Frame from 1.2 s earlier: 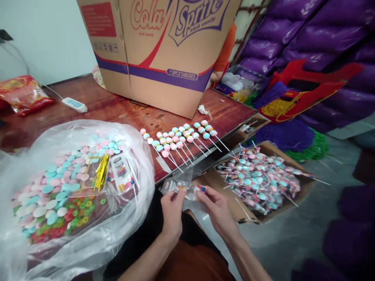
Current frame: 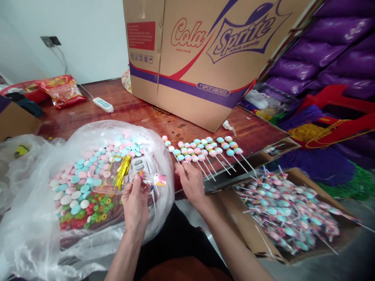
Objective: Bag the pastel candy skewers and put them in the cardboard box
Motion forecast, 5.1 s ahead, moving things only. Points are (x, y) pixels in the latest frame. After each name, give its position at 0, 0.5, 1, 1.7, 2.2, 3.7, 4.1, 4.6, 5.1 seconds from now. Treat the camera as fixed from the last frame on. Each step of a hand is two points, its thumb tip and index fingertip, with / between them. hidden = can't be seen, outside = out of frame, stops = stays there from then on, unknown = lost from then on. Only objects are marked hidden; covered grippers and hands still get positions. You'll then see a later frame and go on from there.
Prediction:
pink and white candy skewer: (171, 148) (170, 148) (173, 173) (174, 136) (172, 138) (171, 139) (171, 139) (176, 138) (188, 158)
clear printed candy wrapper: (151, 180) (143, 173) (143, 169) (162, 127) (167, 131) hidden (166, 133) (164, 125) (157, 147)
left hand: (140, 175)/(139, 178) (131, 169)/(134, 173) (132, 167)/(136, 172) (158, 116)/(157, 122) (165, 122)/(165, 125) unknown
right hand: (177, 164)/(177, 174) (178, 159)/(175, 159) (198, 198)/(193, 194) (193, 141)/(188, 143) (182, 140)/(181, 144) (180, 144)/(178, 147) (177, 143)/(174, 147) (185, 146)/(182, 150) (206, 185)/(201, 177)

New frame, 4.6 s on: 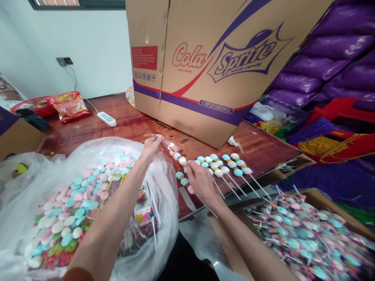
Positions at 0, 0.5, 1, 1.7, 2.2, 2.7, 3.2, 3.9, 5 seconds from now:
pink and white candy skewer: (178, 156) (195, 189) (181, 208) (173, 213) (172, 216) (170, 212) (160, 209) (141, 204) (79, 216)
clear printed candy wrapper: (166, 143) (157, 169) (150, 182) (148, 190) (151, 197) (154, 198) (157, 206) (141, 202) (78, 214)
left hand: (163, 135)/(163, 141) (149, 159)/(151, 169) (139, 173)/(145, 179) (138, 182)/(144, 185) (144, 186)/(149, 189) (142, 191)/(153, 193) (159, 202)/(162, 204) (151, 219)/(161, 217) (84, 235)/(88, 238)
right hand: (188, 166)/(185, 170) (214, 223)/(207, 213) (207, 238)/(200, 235) (201, 244)/(191, 240) (198, 236)/(190, 234) (193, 232)/(186, 233) (174, 233)/(165, 223) (155, 230)/(156, 245) (114, 184)/(108, 179)

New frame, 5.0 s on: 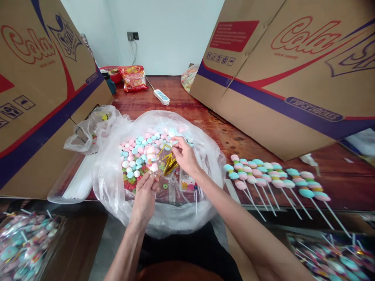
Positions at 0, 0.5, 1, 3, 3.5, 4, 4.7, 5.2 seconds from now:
pink and white candy skewer: (152, 160) (175, 163) (182, 167) (314, 253) hidden hidden hidden hidden
clear printed candy wrapper: (152, 158) (175, 161) (182, 165) (314, 252) hidden hidden hidden hidden
clear printed candy wrapper: hidden hidden hidden hidden hidden (195, 167) (217, 193) (217, 193)
gold twist tie: (171, 145) (172, 179) (175, 181) (313, 266) hidden hidden hidden hidden
left hand: (158, 174)/(154, 178) (175, 180)/(169, 179) (182, 182)/(176, 185) (327, 273)/(307, 271) (249, 211)/(252, 211) (196, 179)/(197, 180) (240, 198)/(227, 195) (233, 189)/(222, 187)
right hand: (173, 149)/(168, 143) (178, 180)/(179, 184) (182, 180)/(182, 185) (330, 276)/(313, 270) unknown

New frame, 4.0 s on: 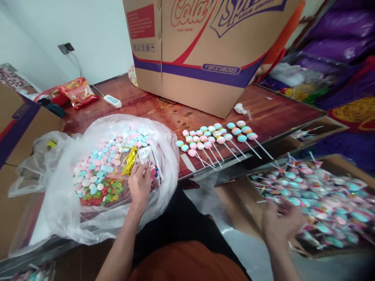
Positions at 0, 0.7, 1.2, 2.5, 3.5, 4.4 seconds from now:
pink, yellow and blue candy skewer: (192, 142) (192, 142) (192, 142) (186, 153) (182, 168) (173, 169)
clear printed candy wrapper: (145, 158) (170, 172) (171, 171) (155, 154) (158, 158) (157, 158)
left hand: (149, 168)/(151, 169) (169, 170)/(166, 172) (166, 166)/(162, 167) (144, 151)/(146, 156) (153, 151)/(153, 156) (161, 156)/(159, 159)
right hand: (271, 193)/(280, 192) (175, 173)/(177, 181) (183, 169)/(188, 179) (202, 163)/(198, 168) (202, 177)/(198, 181) (190, 181)/(186, 185)

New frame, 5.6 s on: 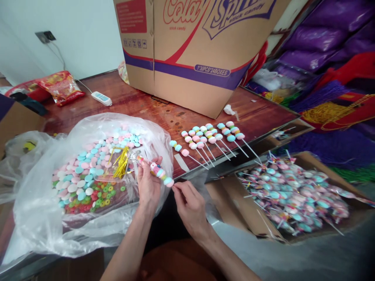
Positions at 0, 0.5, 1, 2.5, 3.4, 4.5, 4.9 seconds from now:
pink, yellow and blue candy skewer: (161, 173) (160, 174) (160, 175) (182, 175) (183, 163) (180, 160) (179, 166)
clear printed candy wrapper: (146, 164) (148, 165) (149, 165) (151, 145) (148, 147) (132, 154) (156, 161)
left hand: (148, 159)/(149, 162) (152, 161)/(151, 164) (156, 161)/(157, 166) (156, 145)/(159, 143) (153, 147)/(149, 148) (140, 152)/(135, 152) (160, 166)/(159, 163)
right hand: (178, 187)/(172, 189) (175, 190)/(169, 189) (174, 189)/(168, 190) (194, 188)/(191, 191) (191, 176)/(188, 178) (191, 171)/(188, 174) (191, 177)/(188, 181)

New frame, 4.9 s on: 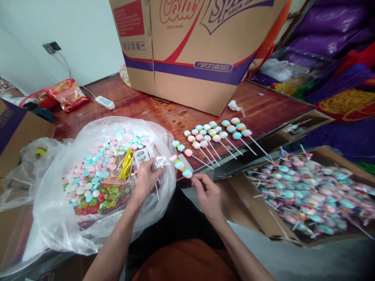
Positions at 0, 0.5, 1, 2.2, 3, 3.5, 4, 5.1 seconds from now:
pink, yellow and blue candy skewer: (182, 167) (174, 169) (171, 172) (168, 175) (178, 156) stops
clear printed candy wrapper: (158, 163) (154, 164) (154, 165) (164, 171) (148, 180) (152, 178) (157, 180) (155, 164)
left hand: (163, 168)/(161, 164) (159, 163)/(157, 160) (159, 165)/(160, 162) (166, 173)/(166, 164) (138, 164)/(151, 161) (146, 175)/(146, 175) (148, 174)/(149, 177) (145, 163)/(144, 166)
right hand: (194, 178)/(192, 182) (191, 180)/(188, 184) (189, 183)/(185, 188) (176, 185)/(173, 188) (157, 184)/(155, 180) (162, 176)/(165, 184) (169, 172)/(174, 187) (189, 164)/(189, 167)

